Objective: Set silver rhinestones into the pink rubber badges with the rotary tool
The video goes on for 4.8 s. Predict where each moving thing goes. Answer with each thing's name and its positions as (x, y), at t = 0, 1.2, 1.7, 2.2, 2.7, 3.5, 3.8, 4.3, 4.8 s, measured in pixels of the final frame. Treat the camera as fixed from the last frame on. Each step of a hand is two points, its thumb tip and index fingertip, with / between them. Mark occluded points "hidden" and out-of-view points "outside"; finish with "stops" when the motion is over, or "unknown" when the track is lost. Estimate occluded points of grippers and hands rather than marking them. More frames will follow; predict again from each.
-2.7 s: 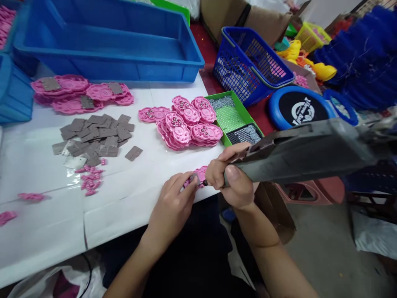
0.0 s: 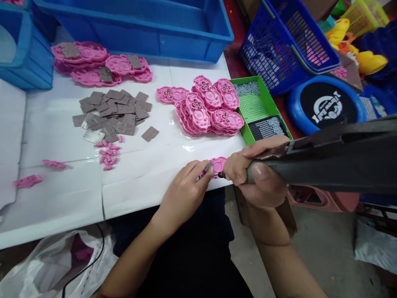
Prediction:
grey electric rotary screwdriver: (323, 161) (308, 172) (314, 175) (313, 171) (316, 167) outside outside outside outside
left hand: (208, 177)/(215, 174) (211, 178)/(213, 169) (210, 178)/(212, 172) (207, 178)/(212, 172) (207, 178)/(213, 172) (198, 181)/(216, 173) (200, 181)/(216, 174) (199, 181)/(217, 174) (204, 182)/(218, 176)
right hand: (252, 164)/(253, 156) (251, 163)/(254, 161) (251, 165)/(253, 167) (247, 167)/(246, 166) (255, 164)/(252, 161) (366, 105)/(354, 111) (353, 107)/(343, 112) (344, 105)/(332, 115) (385, 130)/(376, 126)

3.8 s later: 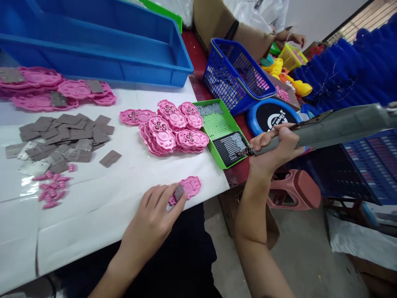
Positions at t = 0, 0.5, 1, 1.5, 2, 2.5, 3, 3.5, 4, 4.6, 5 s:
grey electric rotary screwdriver: (319, 132) (312, 129) (304, 164) (256, 159) (240, 155) (239, 159) (222, 149) (222, 149) (238, 157) (253, 174) (229, 166)
left hand: (169, 204)/(185, 193) (168, 203)/(186, 194) (173, 203)/(187, 195) (180, 204)/(187, 194) (180, 203)/(186, 194) (180, 203)/(186, 194) (181, 204)/(186, 193) (180, 204)/(187, 194) (184, 189)/(177, 187) (179, 190)/(182, 185) (183, 188)/(182, 185)
right hand: (283, 128)/(277, 132) (276, 126)/(270, 133) (292, 151)/(286, 148) (208, 157)/(207, 160) (197, 157)/(199, 158) (197, 158)/(198, 158) (180, 158)/(186, 156) (170, 165)/(181, 159) (181, 166)/(194, 159) (201, 169)/(204, 166) (193, 177)/(191, 169)

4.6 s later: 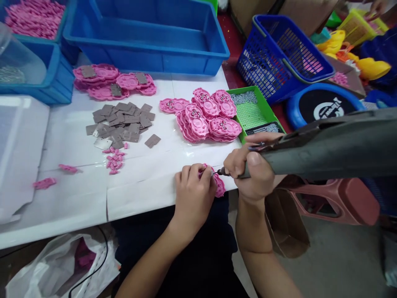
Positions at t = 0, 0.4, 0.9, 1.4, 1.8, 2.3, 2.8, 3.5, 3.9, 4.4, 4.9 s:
grey electric rotary screwdriver: (313, 153) (287, 143) (279, 144) (282, 149) (289, 152) (296, 154) (341, 158) outside (396, 125) (396, 169) (363, 170)
pink badge with grey plate: (212, 180) (211, 179) (211, 179) (213, 180) (212, 180) (212, 178) (211, 179) (210, 176) (210, 175) (211, 177) (205, 176)
left hand: (207, 176)/(211, 171) (212, 174)/(211, 171) (211, 174)/(211, 172) (212, 174)/(209, 174) (212, 174)/(209, 171) (211, 174)/(209, 171) (213, 175)/(212, 170) (205, 182)/(222, 177) (214, 181)/(219, 171) (223, 180)/(226, 173) (231, 194)/(230, 195)
right hand: (248, 148)/(247, 147) (238, 155)/(237, 147) (231, 156)/(233, 151) (238, 143)/(237, 148) (242, 143)/(240, 147) (240, 147)/(239, 150) (301, 145)/(297, 139) (346, 116)/(348, 116) (338, 119)/(339, 123) (395, 147)/(370, 141) unknown

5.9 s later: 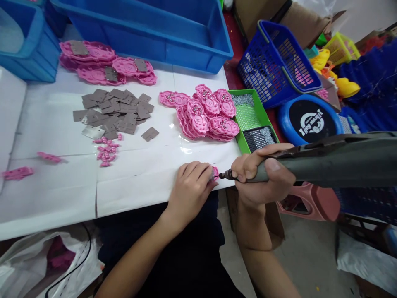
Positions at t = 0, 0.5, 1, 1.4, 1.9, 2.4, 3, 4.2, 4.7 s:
grey electric rotary screwdriver: (323, 166) (314, 156) (315, 156) (319, 164) (307, 165) (323, 164) (393, 129) (388, 164) (326, 154)
left hand: (216, 179)/(216, 172) (216, 179)/(215, 172) (219, 180)/(215, 171) (218, 181)/(216, 172) (219, 182)/(216, 174) (219, 181)/(215, 174) (205, 182)/(218, 176) (212, 184)/(219, 177) (213, 184)/(218, 177)
right hand: (265, 158)/(261, 157) (244, 158)/(245, 156) (250, 155)/(252, 155) (247, 158)/(252, 159) (245, 166)/(244, 161) (260, 160)/(259, 157) (332, 123)/(333, 127) (338, 150)/(327, 147) (268, 150)/(267, 148)

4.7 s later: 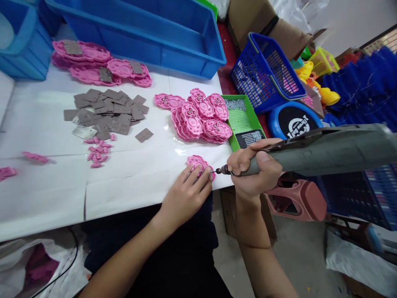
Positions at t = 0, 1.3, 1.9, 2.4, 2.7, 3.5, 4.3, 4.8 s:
grey electric rotary screwdriver: (307, 155) (296, 153) (316, 166) (296, 161) (297, 161) (292, 161) (377, 181) (372, 192)
pink badge with grey plate: (200, 168) (200, 169) (200, 170) (199, 171) (199, 170) (198, 171) (202, 185) (141, 130)
left hand: (207, 186)/(212, 179) (207, 186)/(212, 179) (207, 187)/(212, 179) (208, 188)/(213, 179) (208, 188)/(213, 179) (208, 187)/(213, 179) (206, 193)/(209, 189) (138, 135)/(149, 132)
right hand: (257, 152)/(256, 150) (242, 150)/(243, 150) (259, 154)/(256, 155) (248, 157)/(247, 156) (248, 156)/(247, 156) (238, 159)/(238, 160) (335, 160)/(337, 166) unknown

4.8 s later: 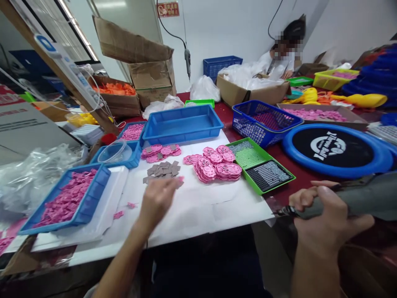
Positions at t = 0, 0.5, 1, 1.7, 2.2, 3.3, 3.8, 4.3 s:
grey electric rotary screwdriver: (358, 198) (357, 210) (372, 206) hidden hidden (300, 133) (307, 133) (288, 178)
pink badge with grey plate: (176, 181) (162, 150) stops
pink oval badge: (193, 160) (193, 160) (184, 158) (213, 203) stops
small grey square plate: (179, 184) (179, 184) (179, 184) (177, 185) (196, 204) (195, 218) (195, 222) (208, 203)
left hand: (175, 184)/(180, 181) (176, 151)/(177, 150) (183, 164)/(184, 152) (181, 193)/(186, 186) (193, 214)/(200, 208) (195, 221)/(192, 211) (195, 230)/(193, 213) (212, 211)/(209, 188)

